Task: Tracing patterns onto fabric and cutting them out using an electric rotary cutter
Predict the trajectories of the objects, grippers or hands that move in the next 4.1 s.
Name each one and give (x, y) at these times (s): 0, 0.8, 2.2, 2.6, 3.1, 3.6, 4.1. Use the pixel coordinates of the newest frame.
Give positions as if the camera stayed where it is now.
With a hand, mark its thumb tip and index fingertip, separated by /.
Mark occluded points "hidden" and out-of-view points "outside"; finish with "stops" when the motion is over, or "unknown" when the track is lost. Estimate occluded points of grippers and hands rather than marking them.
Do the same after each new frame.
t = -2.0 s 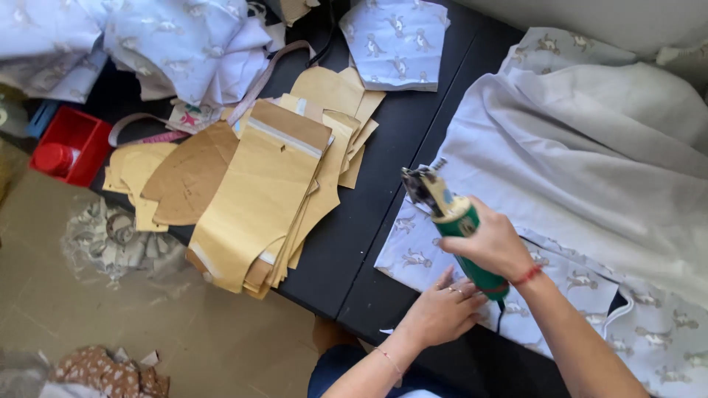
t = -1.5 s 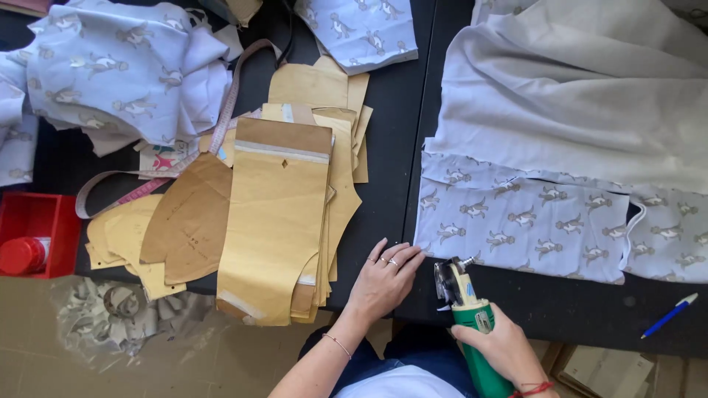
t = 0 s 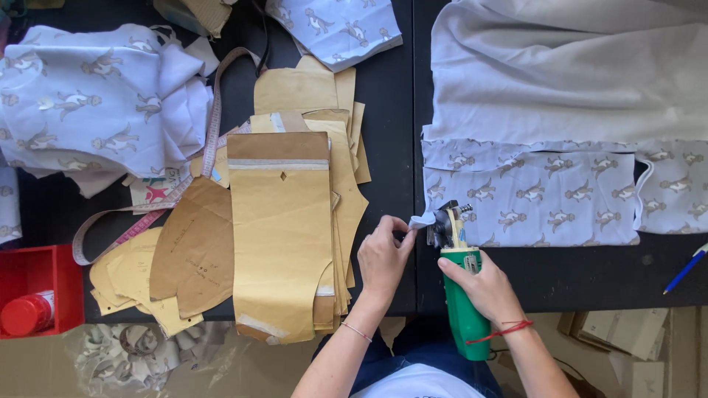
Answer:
green electric rotary cutter: (462, 282) (455, 235) (697, 305) outside outside outside outside
long fabric scrap strip: hidden hidden (462, 153) (474, 146) (486, 150) (491, 153) (429, 185)
left hand: (412, 235)/(404, 231) (404, 253)/(405, 247) (528, 167)/(533, 155) (563, 140)/(552, 137) (571, 142)/(559, 145) (580, 154)/(565, 156) (449, 187)/(441, 188)
right hand: (436, 263)/(458, 264) (422, 204)/(453, 215) (673, 299)/(668, 290) (693, 239)/(694, 218) outside/(707, 188) (700, 195)/(702, 178) (703, 203)/outside

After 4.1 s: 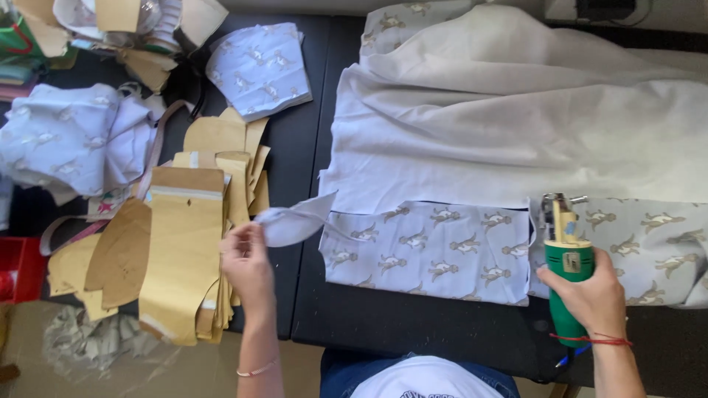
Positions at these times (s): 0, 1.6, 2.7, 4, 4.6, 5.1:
green electric rotary cutter: (568, 271) (483, 286) stops
cut dinosaur-print fabric piece: (429, 251) (429, 251) (306, 277) (342, 259) (301, 282) (315, 279)
long fabric scrap strip: (297, 222) (209, 233) stops
left hand: (256, 227)/(257, 227) (31, 144)/(35, 151) (159, 288)/(185, 297) (185, 292)/(260, 278) (194, 299)/(179, 278) (226, 345)/(256, 304)
right hand: (544, 270)/(578, 253) (424, 253)/(442, 236) (382, 269)/(380, 260) (346, 251)/(357, 213) (355, 275)/(377, 252) (335, 291)/(340, 266)

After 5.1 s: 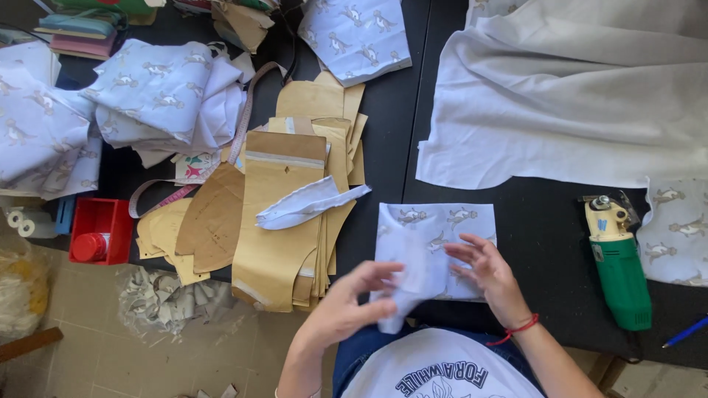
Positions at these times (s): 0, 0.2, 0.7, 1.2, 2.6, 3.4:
green electric rotary cutter: (617, 263) (617, 263) hidden hidden (617, 258) (602, 307)
cut dinosaur-print fabric piece: (435, 250) (440, 256) (331, 160) (172, 96) stops
long fabric scrap strip: (308, 203) (308, 203) (308, 203) (334, 195) hidden hidden
left hand: (396, 307)/(402, 270) (389, 255)/(374, 233) (275, 177)/(271, 167) (309, 217)/(276, 190) (436, 218)/(448, 210) (353, 229)/(327, 210)
right hand: (478, 260)/(461, 237) (486, 249)/(470, 241) (471, 235)/(480, 213) (377, 239)/(378, 220) (597, 254)/(661, 233) (599, 272)/(602, 257)

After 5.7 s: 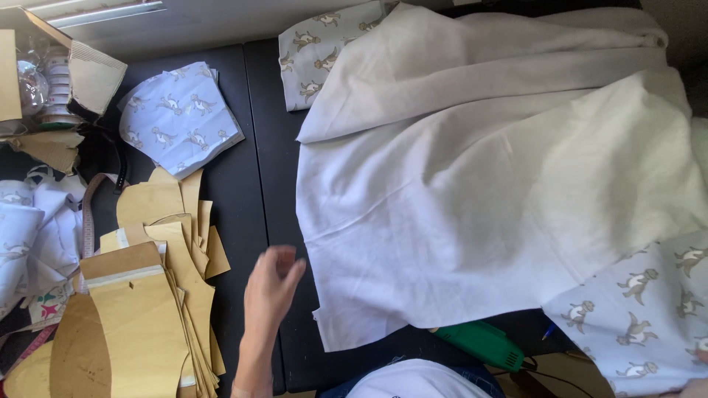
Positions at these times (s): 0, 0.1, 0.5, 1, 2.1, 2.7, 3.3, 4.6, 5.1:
large dinosaur-print fabric sheet with white back: hidden (496, 185) (495, 163) (468, 110) (495, 162) (503, 161) (511, 176) (520, 203) (513, 155)
left hand: (306, 262)/(295, 254) (314, 199)/(304, 190) (359, 97)/(300, 67) (305, 64)/(283, 64) (345, 95)/(341, 94) (382, 131)/(386, 126) (523, 108)/(519, 88) (344, 328)/(346, 330) (324, 235)/(327, 229)

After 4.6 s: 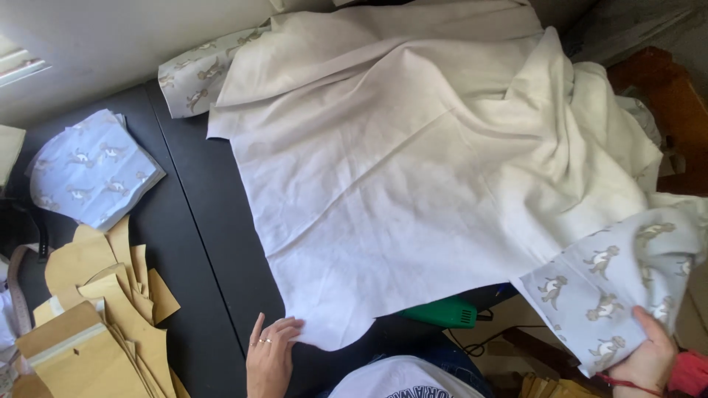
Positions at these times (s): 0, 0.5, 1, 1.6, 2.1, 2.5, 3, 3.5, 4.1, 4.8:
large dinosaur-print fabric sheet with white back: (431, 171) (420, 133) (405, 115) (404, 100) stops
blue and white pen: hidden (513, 269) (513, 269) (513, 269) (484, 266) (453, 262) (400, 256) (301, 284) (404, 214) (416, 211)
yellow paper pattern with brown taped band: (83, 359) (83, 359) (83, 359) (83, 359) (83, 359) (120, 392) (96, 397) (228, 261) (350, 176) (337, 196)
left hand: (294, 333)/(297, 334) (247, 247)/(249, 240) (240, 166)/(238, 164) (315, 229)/(293, 203) (144, 375)/outside (153, 375)/(108, 394) outside (169, 316)/(173, 305) (235, 228)/(266, 209) (260, 250)/(253, 247)
right hand: (628, 308)/(637, 296) (622, 271)/(648, 256) (523, 46)/(531, 38) (471, 194)/(480, 180) unknown

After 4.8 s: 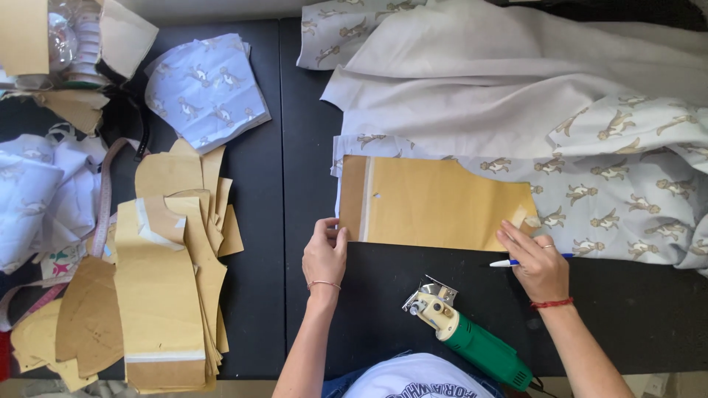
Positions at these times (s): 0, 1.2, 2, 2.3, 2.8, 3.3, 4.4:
blue and white pen: (531, 260) (507, 207) (367, 133) (392, 141) (487, 157) (513, 176) (579, 265)
left hand: (345, 231)/(338, 224) (416, 238)/(408, 204) (414, 236)/(406, 202) (416, 237)/(409, 204) (425, 235)/(412, 204) (478, 230)/(475, 196) (512, 235)/(537, 217)
right hand: (518, 240)/(499, 232) (512, 192)/(481, 195) (351, 143)/(355, 141) (373, 142)/(372, 140) (469, 152)/(469, 152) (499, 167)/(498, 164) (579, 249)/(580, 239)

